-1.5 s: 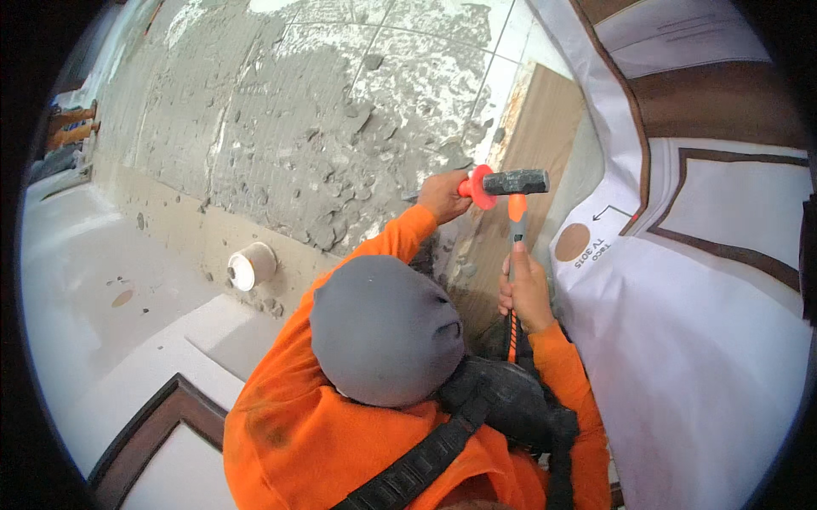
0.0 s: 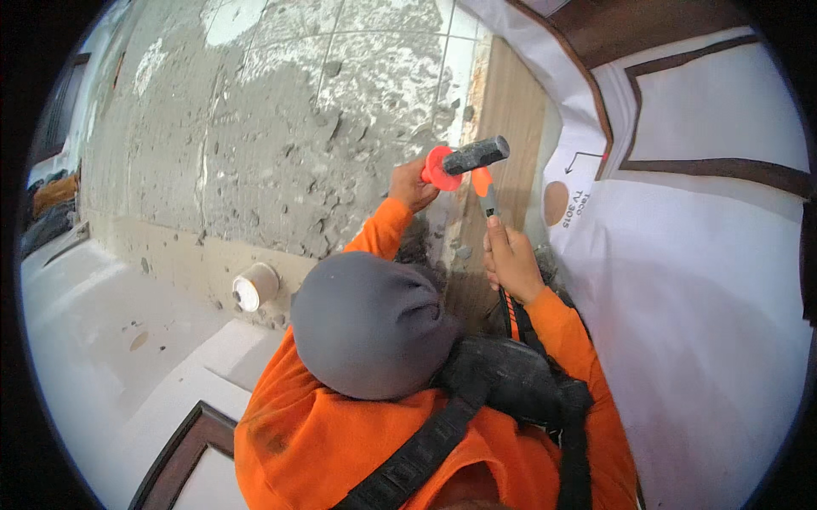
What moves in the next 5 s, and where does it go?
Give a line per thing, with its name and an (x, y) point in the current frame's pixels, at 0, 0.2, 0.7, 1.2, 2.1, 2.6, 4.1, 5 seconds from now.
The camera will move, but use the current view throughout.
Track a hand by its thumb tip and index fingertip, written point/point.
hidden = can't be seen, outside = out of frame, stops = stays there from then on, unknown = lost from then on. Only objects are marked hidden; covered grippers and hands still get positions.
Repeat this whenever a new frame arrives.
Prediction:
hammer with orange and black handle: (490, 212) (569, 179) (571, 186) (565, 192) (499, 196) (490, 200) (602, 193) (533, 160)
chisel with red hand guard: (437, 170) (429, 172) (426, 178) (417, 182) (416, 181) (417, 182) (428, 203) (429, 155)
left hand: (446, 174)/(443, 161) (440, 176)/(437, 162) (435, 183)/(431, 170) (433, 188)/(429, 172) (433, 183)/(427, 166) (428, 185)/(424, 171) (430, 204)/(421, 191) (440, 158)/(435, 145)
right hand: (501, 219)/(496, 248) (563, 195)/(535, 221) (561, 201)/(531, 227) (553, 212)/(526, 230) (510, 215)/(504, 241) (497, 218)/(499, 241) (601, 202)/(574, 215) (547, 172)/(528, 194)

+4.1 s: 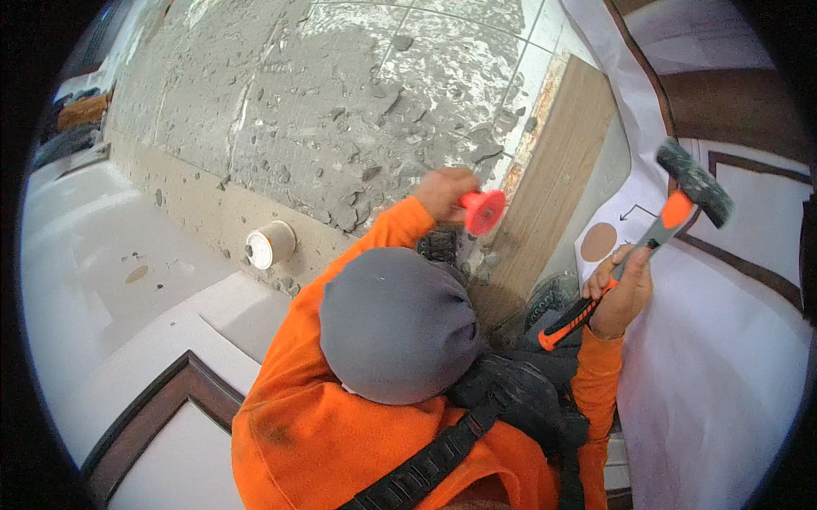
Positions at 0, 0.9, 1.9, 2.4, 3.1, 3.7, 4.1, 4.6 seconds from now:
hammer with orange and black handle: (648, 245) (595, 196) (724, 301) (614, 232) (695, 219) (641, 196) (522, 205) (683, 238)
chisel with red hand guard: (472, 205) (484, 157) (476, 223) (477, 188) (473, 158) (474, 159) (460, 156) (465, 180)
left hand: (474, 207)/(468, 192) (495, 163)/(491, 149) (473, 225)/(472, 209) (476, 193)/(474, 178) (482, 163)/(479, 150) (482, 164)/(483, 147) (473, 162)/(466, 147) (474, 188)/(466, 173)
right hand: (646, 254)/(617, 258) (606, 212)/(581, 226) (734, 305)/(697, 286) (598, 238)/(588, 248) (691, 236)/(646, 221) (638, 207)/(607, 215) (523, 216)/(516, 237) (675, 241)/(634, 243)

